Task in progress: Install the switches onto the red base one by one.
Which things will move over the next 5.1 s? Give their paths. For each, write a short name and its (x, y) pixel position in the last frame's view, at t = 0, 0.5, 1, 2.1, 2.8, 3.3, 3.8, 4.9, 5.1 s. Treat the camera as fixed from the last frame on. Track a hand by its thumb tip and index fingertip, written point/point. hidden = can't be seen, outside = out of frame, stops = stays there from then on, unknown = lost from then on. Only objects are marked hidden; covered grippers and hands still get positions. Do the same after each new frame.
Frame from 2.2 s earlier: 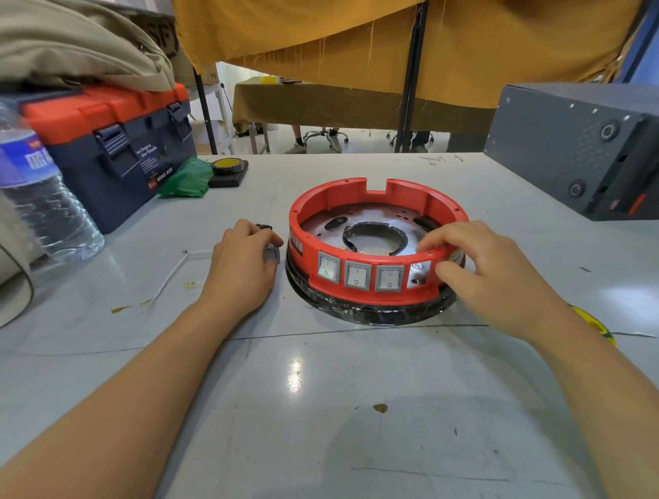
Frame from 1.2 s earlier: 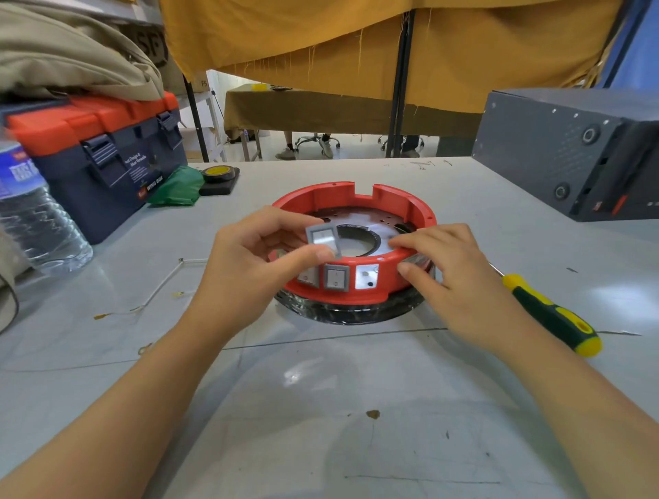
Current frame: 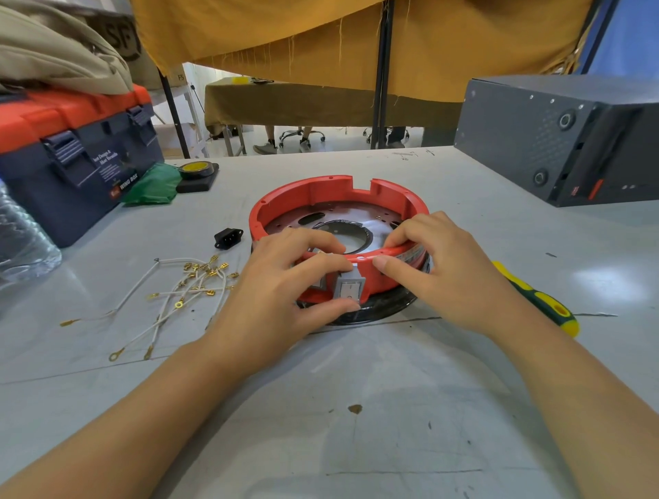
left hand: (358, 294)/(348, 262) (355, 294)/(352, 260) (362, 299)/(353, 267) (356, 295)/(345, 271) (343, 292)/(341, 277) (352, 294)/(346, 274) (339, 270)/(329, 249) (341, 263)/(327, 259) (339, 259)/(325, 259)
right hand: (372, 256)/(381, 253) (374, 254)/(382, 252) (374, 253)/(383, 254) (358, 272)/(359, 249) (356, 270)/(362, 253) (357, 263)/(362, 256) (351, 268)/(353, 255) stops

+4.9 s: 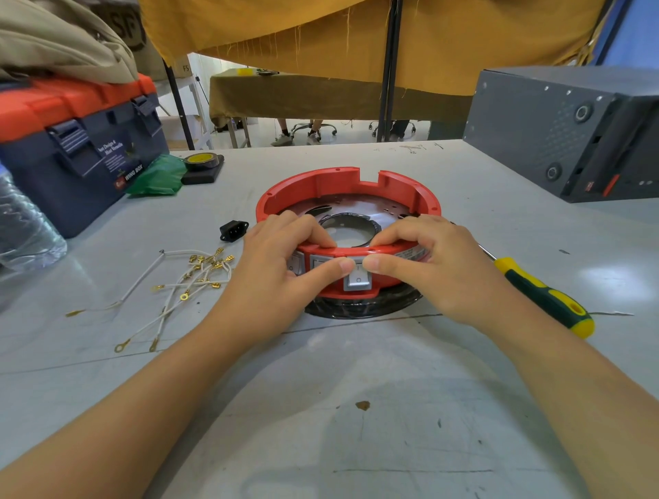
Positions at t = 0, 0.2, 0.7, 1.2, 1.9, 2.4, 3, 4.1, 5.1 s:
round red and black base: (348, 239) (348, 240) (349, 239) (349, 239) (349, 240) (348, 239) (350, 240) (354, 244) (359, 248)
grey rocker switch: (357, 276) (356, 274) (356, 272) (358, 270) (357, 270) (357, 270) (361, 271) (386, 274) (405, 278)
left hand: (350, 257)/(335, 253) (348, 253)/(333, 252) (326, 254)/(337, 240) (342, 266)/(336, 246) (350, 280)/(334, 248) (346, 259)/(336, 249) (341, 256)/(341, 240) (336, 259)/(330, 245) (314, 256)/(323, 243)
right hand: (362, 258)/(362, 253) (360, 256)/(362, 253) (361, 257)/(361, 245) (362, 276)/(362, 246) (360, 278)/(367, 249) (366, 257)/(365, 250) (368, 256)/(371, 250) (385, 235)/(396, 256) (400, 218)/(416, 258)

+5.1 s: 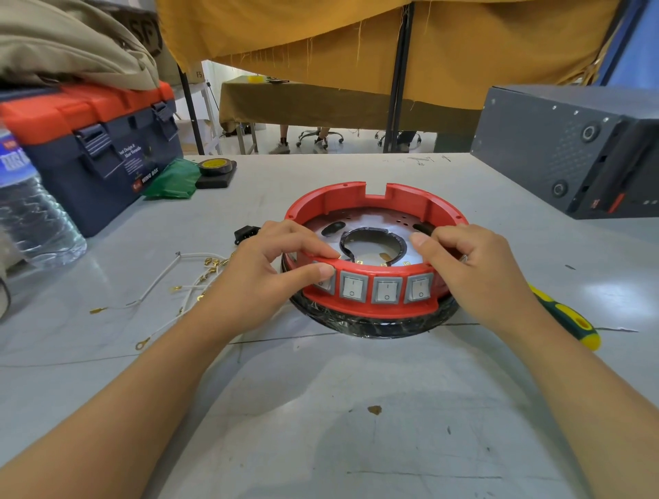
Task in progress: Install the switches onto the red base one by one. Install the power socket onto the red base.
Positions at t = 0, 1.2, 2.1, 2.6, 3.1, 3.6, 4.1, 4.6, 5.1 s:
round red and black base: (374, 257) (373, 307) (366, 327) (366, 324) (365, 322) stops
grey rocker switch: (418, 287) (448, 356) (455, 390) (454, 395) (451, 399) (449, 401) stops
black power socket: (246, 235) hidden (251, 230) (261, 218) (315, 191) (319, 182) (318, 184) (346, 198) (347, 207)
left hand: (331, 264)/(339, 251) (285, 245)/(286, 213) (251, 237)/(259, 217) (264, 214)/(258, 205) (318, 205)/(321, 177) (318, 197)/(330, 167) (327, 200)/(338, 169) (341, 213)/(356, 186) (342, 218)/(364, 195)
right hand: (414, 230)/(428, 268) (437, 230)/(432, 206) (392, 222)/(377, 218) (366, 215)/(349, 218) (368, 214)/(351, 216) (367, 215)/(352, 215) (367, 215)/(352, 215) (364, 214)/(355, 214) (364, 216)/(359, 213)

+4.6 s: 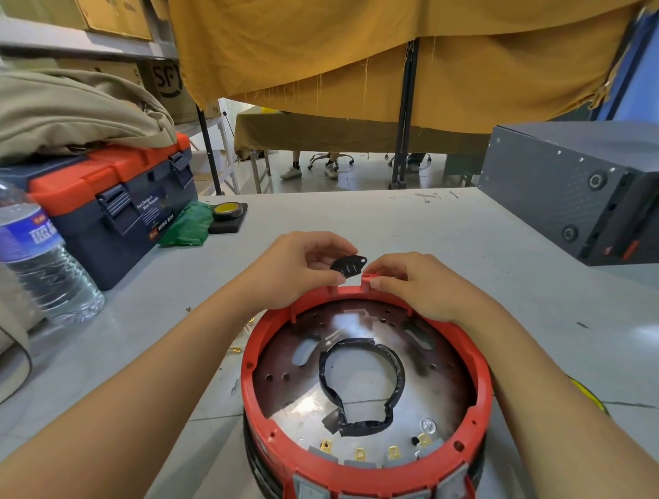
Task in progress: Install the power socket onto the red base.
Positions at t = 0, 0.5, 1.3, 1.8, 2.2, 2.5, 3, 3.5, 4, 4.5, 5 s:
round red and black base: (364, 387) (363, 387) (363, 388) (363, 388) (363, 390) (363, 390) (363, 390) (362, 389) (363, 390) (363, 394) (375, 372)
grey rocker switch: (452, 483) (452, 485) (451, 486) (452, 486) (452, 487) (452, 487) (450, 488) (450, 487) (449, 486) (423, 478) (361, 436)
black power socket: (348, 265) (350, 273) (351, 280) (353, 282) (351, 283) (351, 284) (351, 286) (352, 285) (351, 287) (363, 287) (412, 286)
left hand: (343, 278)/(358, 252) (345, 283)/(366, 260) (341, 285)/(363, 268) (348, 282)/(350, 271) (349, 284)/(346, 276) (350, 283)/(346, 276) (351, 286)/(347, 279) (349, 286)/(347, 278) (350, 282)/(346, 281) (301, 290)/(305, 276) (280, 316)/(289, 294)
right hand: (366, 277)/(358, 274) (367, 278)/(362, 273) (373, 279)/(354, 264) (375, 279)/(347, 269) (371, 280)/(346, 274) (371, 279)/(347, 278) (373, 281)/(346, 280) (374, 276)/(347, 268) (378, 279)/(353, 279) (390, 278)/(365, 277) (442, 285)/(414, 272)

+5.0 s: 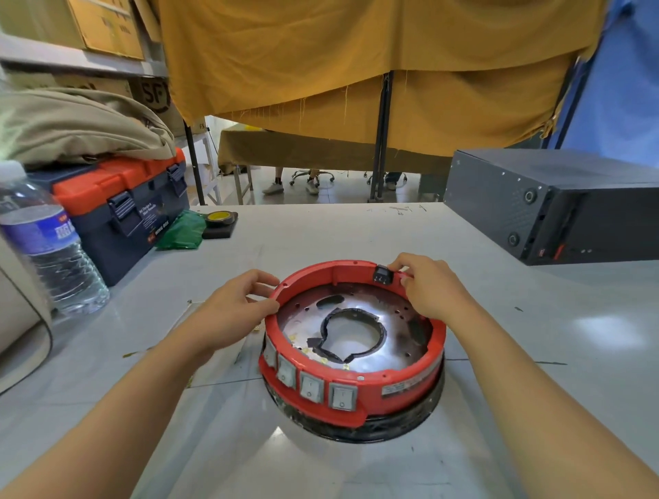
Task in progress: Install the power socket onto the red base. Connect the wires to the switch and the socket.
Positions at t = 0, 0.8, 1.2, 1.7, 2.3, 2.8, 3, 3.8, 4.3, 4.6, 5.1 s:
grey rocker switch: (343, 397) (278, 370) (285, 367) stops
black power socket: (383, 275) (403, 291) stops
white wire harness with brass terminals: hidden hidden (223, 313) (225, 312) (215, 311) (212, 320) (212, 321) (222, 317) (219, 294) (215, 281) (213, 279)
left hand: (276, 299)/(283, 282) (249, 283)/(262, 273) (228, 317)/(236, 301) (226, 314)/(222, 317) (217, 305)/(216, 312) (219, 328)/(222, 321) (222, 336)/(218, 326) (233, 325)/(232, 329) (215, 287)/(220, 293) (206, 280)/(213, 283) (201, 273)/(206, 274)
right hand: (407, 275)/(386, 266) (391, 285)/(380, 264) stops

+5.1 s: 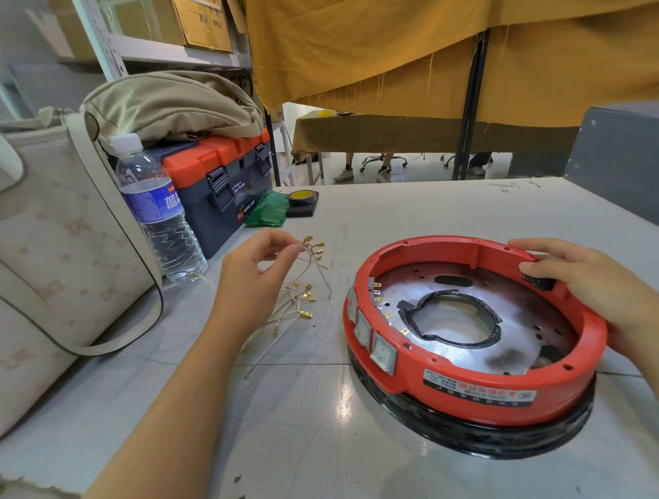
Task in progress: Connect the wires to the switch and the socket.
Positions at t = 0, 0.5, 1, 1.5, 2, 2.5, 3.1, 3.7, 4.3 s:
black power socket: (539, 281) (538, 281) (538, 281) (538, 280) (539, 281) (536, 280) (551, 273) hidden hidden
white wire harness with brass terminals: (309, 250) (277, 231) (262, 218) (239, 205) (242, 203) (269, 197) (375, 176) (416, 239) (417, 286)
left hand: (297, 244)/(303, 244) (250, 225)/(250, 222) (240, 225)/(247, 203) (233, 222)/(217, 202) (242, 221)/(216, 212) (261, 228)/(252, 206) (361, 217)/(350, 183) (402, 237)/(409, 223) (403, 225)/(409, 229)
right hand: (519, 269)/(501, 246) (518, 270)/(501, 248) (518, 269)/(502, 246) (518, 270)/(502, 245) (517, 269)/(503, 245) (518, 267)/(502, 247) (518, 226)/(491, 210) (496, 248)/(475, 232) (507, 231)/(492, 246)

